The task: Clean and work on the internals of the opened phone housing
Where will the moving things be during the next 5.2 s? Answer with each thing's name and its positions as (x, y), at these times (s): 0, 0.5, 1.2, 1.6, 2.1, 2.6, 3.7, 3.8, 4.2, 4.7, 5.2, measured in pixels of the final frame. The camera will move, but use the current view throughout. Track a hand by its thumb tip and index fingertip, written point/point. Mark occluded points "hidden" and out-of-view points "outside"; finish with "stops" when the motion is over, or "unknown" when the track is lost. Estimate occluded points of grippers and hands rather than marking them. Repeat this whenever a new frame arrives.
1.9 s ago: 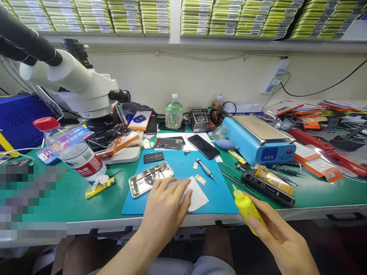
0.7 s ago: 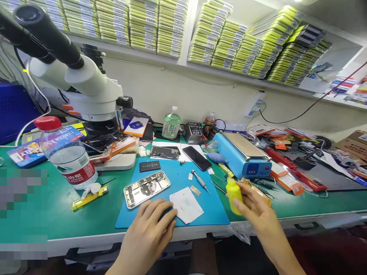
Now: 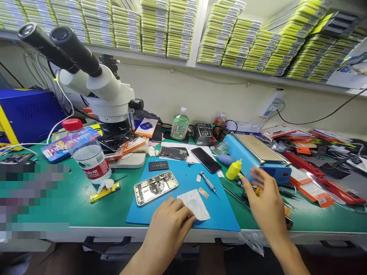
white cleaning cloth: (194, 205) (196, 215) (177, 207) (151, 192) (144, 193) stops
opened white phone housing: (156, 188) (156, 188) (156, 188) (154, 184) (153, 183) (152, 184) (150, 184) stops
left hand: (191, 215)/(192, 221) (199, 228)/(200, 231) (143, 204)/(135, 181) (145, 199)/(137, 179) (144, 199)/(137, 180) stops
right hand: (242, 179)/(244, 176) (214, 223)/(195, 222) (176, 212)/(172, 213) (154, 194)/(152, 198) (152, 196)/(145, 199) (150, 190)/(142, 193) (145, 186)/(146, 190) (144, 187)/(146, 191) (144, 187)/(147, 191) (146, 185)/(147, 192) (146, 189)/(149, 194)

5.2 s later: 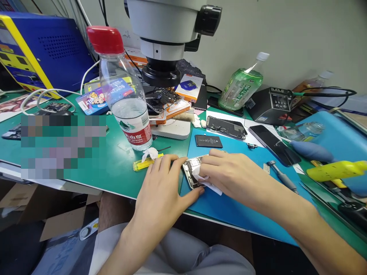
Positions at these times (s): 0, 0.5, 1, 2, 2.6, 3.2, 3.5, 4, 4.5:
right hand: (203, 174)/(209, 184) (202, 173)/(211, 182) (202, 175)/(209, 184) (202, 169)/(210, 176) (201, 173)/(208, 181) (201, 174)/(210, 182) (201, 176)/(210, 185) (203, 172)/(210, 180) (202, 175)/(207, 182)

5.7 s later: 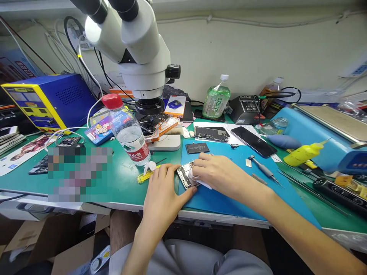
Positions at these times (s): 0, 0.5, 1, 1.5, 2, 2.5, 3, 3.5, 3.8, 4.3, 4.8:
white cleaning cloth: (197, 178) (200, 180) (207, 175) (196, 178) (196, 179) (194, 178) (193, 177) (193, 176) (192, 176) (193, 176) (211, 177)
right hand: (193, 174)/(198, 179) (193, 172)/(201, 177) (206, 172)/(205, 173) (202, 182)/(195, 179) (204, 189)/(195, 183) (206, 188)/(196, 188) (207, 187)/(196, 189) (208, 187)/(196, 190) (208, 186)/(196, 189) (206, 185)/(193, 184) (217, 169)/(209, 169)

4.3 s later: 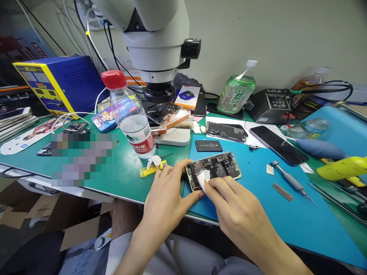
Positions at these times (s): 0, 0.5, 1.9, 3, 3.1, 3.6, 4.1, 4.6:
white cleaning cloth: (204, 179) (227, 184) (230, 191) (224, 206) (225, 199) (214, 179) (204, 176) (203, 174)
opened white phone housing: (213, 172) (213, 172) (236, 181) (236, 181) (236, 181) (212, 174) (209, 172) (207, 173)
left hand: (195, 189)/(190, 162) (196, 189)/(190, 163) (225, 191)/(223, 191) (232, 203)/(225, 187) (230, 201)/(221, 189) (203, 192)/(189, 159) (204, 196)/(192, 164) (202, 194)/(191, 165)
right hand: (219, 191)/(203, 187) (236, 176)/(226, 175) (252, 185)/(244, 184) (238, 204)/(224, 179) (233, 203)/(225, 192) (219, 184)/(211, 179) (213, 187)/(199, 186) (212, 189)/(199, 185)

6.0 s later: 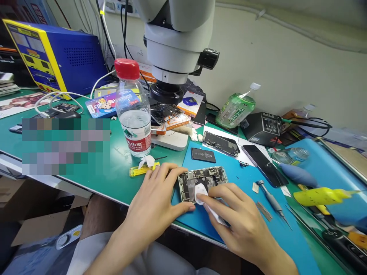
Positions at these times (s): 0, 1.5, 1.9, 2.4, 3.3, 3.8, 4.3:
yellow squeeze bottle: (321, 197) (321, 197) (321, 197) (319, 198) (236, 211) (232, 209) (238, 209)
white cleaning cloth: (204, 196) (303, 245) stops
right hand: (214, 205)/(200, 197) (304, 242)/(297, 224) (366, 250)/(350, 236) (327, 199)/(336, 196) (236, 216)/(227, 200) (232, 215)/(223, 198) (237, 216)/(237, 195)

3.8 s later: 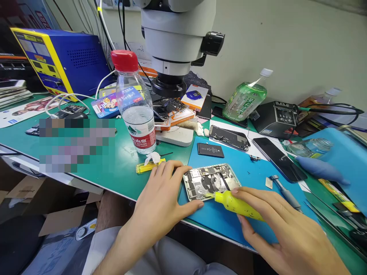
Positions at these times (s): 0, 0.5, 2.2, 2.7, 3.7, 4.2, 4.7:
yellow squeeze bottle: (244, 205) (251, 206) (334, 193) stops
white cleaning cloth: (327, 246) (327, 246) (249, 204) (196, 188) (198, 184) (194, 187) (197, 190)
right hand: (244, 212)/(234, 194) (250, 213)/(250, 191) (270, 216)/(269, 211) (213, 200)/(201, 195) (211, 193)/(201, 195) (212, 193)/(199, 196) (213, 187)/(202, 195)

